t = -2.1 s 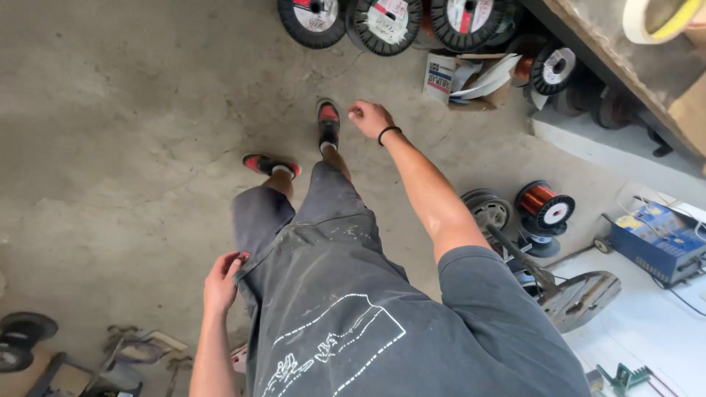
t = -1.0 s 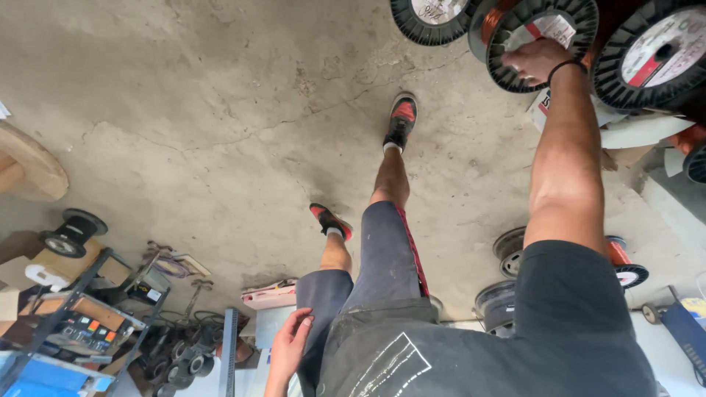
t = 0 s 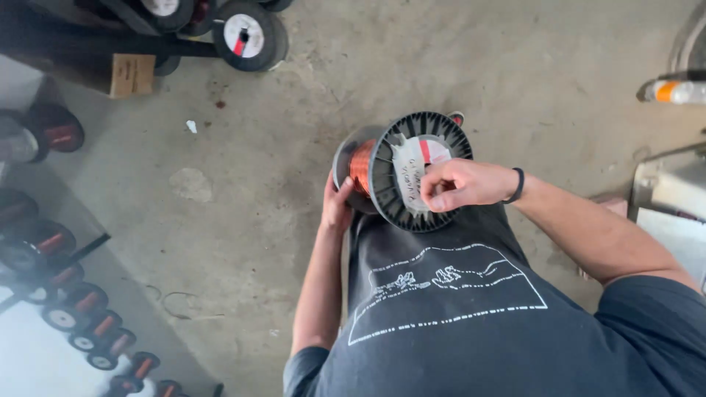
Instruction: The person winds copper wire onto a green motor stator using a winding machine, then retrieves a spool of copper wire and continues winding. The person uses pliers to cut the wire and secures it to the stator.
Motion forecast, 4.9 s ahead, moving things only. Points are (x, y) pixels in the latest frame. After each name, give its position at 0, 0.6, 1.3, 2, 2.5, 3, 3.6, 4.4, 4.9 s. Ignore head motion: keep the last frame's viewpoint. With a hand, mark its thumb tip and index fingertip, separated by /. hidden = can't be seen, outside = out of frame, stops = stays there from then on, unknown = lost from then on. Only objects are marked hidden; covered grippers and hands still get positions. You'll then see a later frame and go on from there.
copper wire spool with taped label: (403, 172) (528, 137) outside outside outside hidden hidden hidden hidden
left hand: (350, 171)/(345, 162) (476, 52)/(474, 57) outside outside outside outside outside outside outside
right hand: (429, 205)/(427, 203) outside/(690, 128) outside outside outside outside outside unknown

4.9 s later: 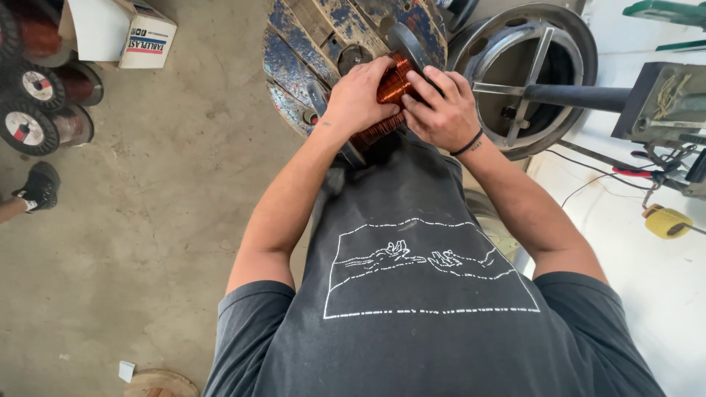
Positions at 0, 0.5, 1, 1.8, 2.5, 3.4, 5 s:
copper wire spool with taped label: (381, 97) (378, 98) (383, 99) (382, 103) (352, 107) (336, 100) (336, 100)
loose copper wire strand: hidden hidden (419, 137) (415, 133) hidden (465, 71) (483, 133)
left hand: (395, 108)/(393, 63) (399, 120)/(394, 62) (408, 85)/(390, 60) (400, 88)/(379, 55) (343, 135)/(337, 77) (294, 123)/(296, 123) (425, 124)/(397, 126)
right hand: (402, 107)/(405, 98) (408, 98)/(408, 97) (422, 137)/(423, 138) (425, 138)/(423, 135) (393, 120)/(387, 116) (425, 141)/(429, 124) (534, 252)/(535, 247)

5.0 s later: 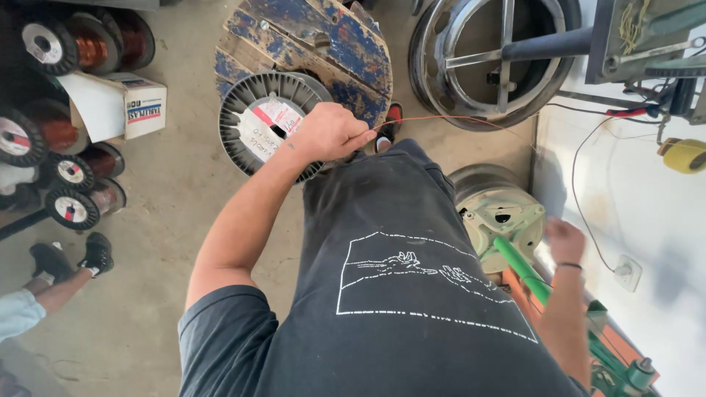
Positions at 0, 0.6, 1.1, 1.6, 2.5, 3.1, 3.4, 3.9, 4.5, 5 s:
copper wire spool with taped label: (276, 124) (276, 124) (276, 124) (276, 124) (276, 124) (276, 124) (276, 124) (327, 128) (302, 131) outside
loose copper wire strand: (452, 118) (475, 117) (463, 164) (462, 108) (458, 138) (422, 74) (186, 68) outside outside outside
left hand: (372, 132)/(349, 139) (381, 133)/(363, 131) (386, 132)/(366, 132) (391, 122)/(373, 120) (383, 125)/(368, 130) (362, 113)/(364, 104) (197, 99)/(217, 93) (151, 35)/(171, 47) outside outside
right hand: (546, 224)/(548, 217) (463, 111)/(433, 142) unknown

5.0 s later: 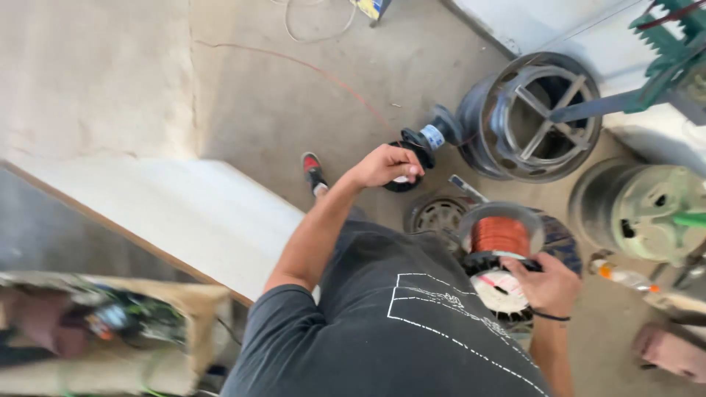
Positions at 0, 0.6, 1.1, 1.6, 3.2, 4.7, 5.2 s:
copper wire spool with taped label: (502, 262) (414, 76) (429, 25) hidden (444, 66) stops
loose copper wire strand: (331, 79) (320, 13) outside outside (408, 14) outside outside
left hand: (420, 171)/(420, 176) outside outside outside outside/(394, 6) outside outside
right hand: (505, 260)/(529, 266) (421, 56)/(429, 79) (426, 24)/(428, 36) unknown

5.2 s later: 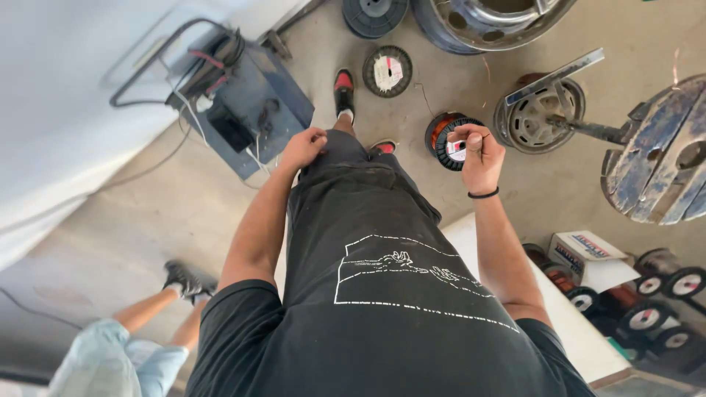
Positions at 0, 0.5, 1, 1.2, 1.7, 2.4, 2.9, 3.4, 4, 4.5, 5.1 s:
loose copper wire strand: (428, 108) (456, 68) (503, 83) (478, 42) outside outside outside outside outside outside outside
left hand: (327, 141)/(327, 136) (430, 73)/(458, 51) (468, 89)/(449, 108) (445, 54)/(428, 82) (626, 6)/(593, 36) outside outside outside outside outside outside
right hand: (476, 134)/(457, 130) (493, 88)/(472, 92) (637, 83)/(565, 94) outside outside outside outside outside outside outside outside

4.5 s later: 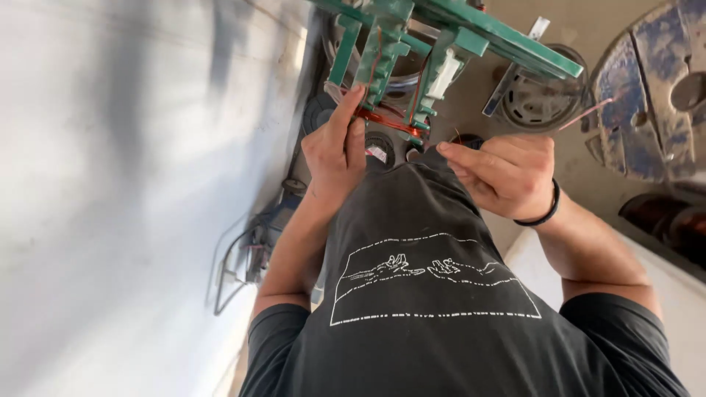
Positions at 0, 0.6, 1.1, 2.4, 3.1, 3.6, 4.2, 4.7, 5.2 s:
loose copper wire strand: (403, 130) (393, 134) (400, 134) (403, 115) (441, 120) (434, 115) (454, 136) (427, 101) (469, 156)
left hand: (355, 120)/(358, 78) (360, 108)/(365, 85) (358, 109)/(351, 100) (378, 115)/(379, 119) (370, 127)/(383, 97) (362, 153)/(379, 120) (372, 134)/(398, 111) (391, 121)/(395, 125) (389, 121)/(392, 126)
right hand: (461, 161)/(443, 148) (405, 174)/(386, 177) (434, 171)/(427, 160) (459, 134)/(435, 120) (475, 126)/(473, 119) (479, 129)/(482, 116) (445, 96)/(442, 91) (449, 77)/(458, 56) (511, 126)/(510, 113)

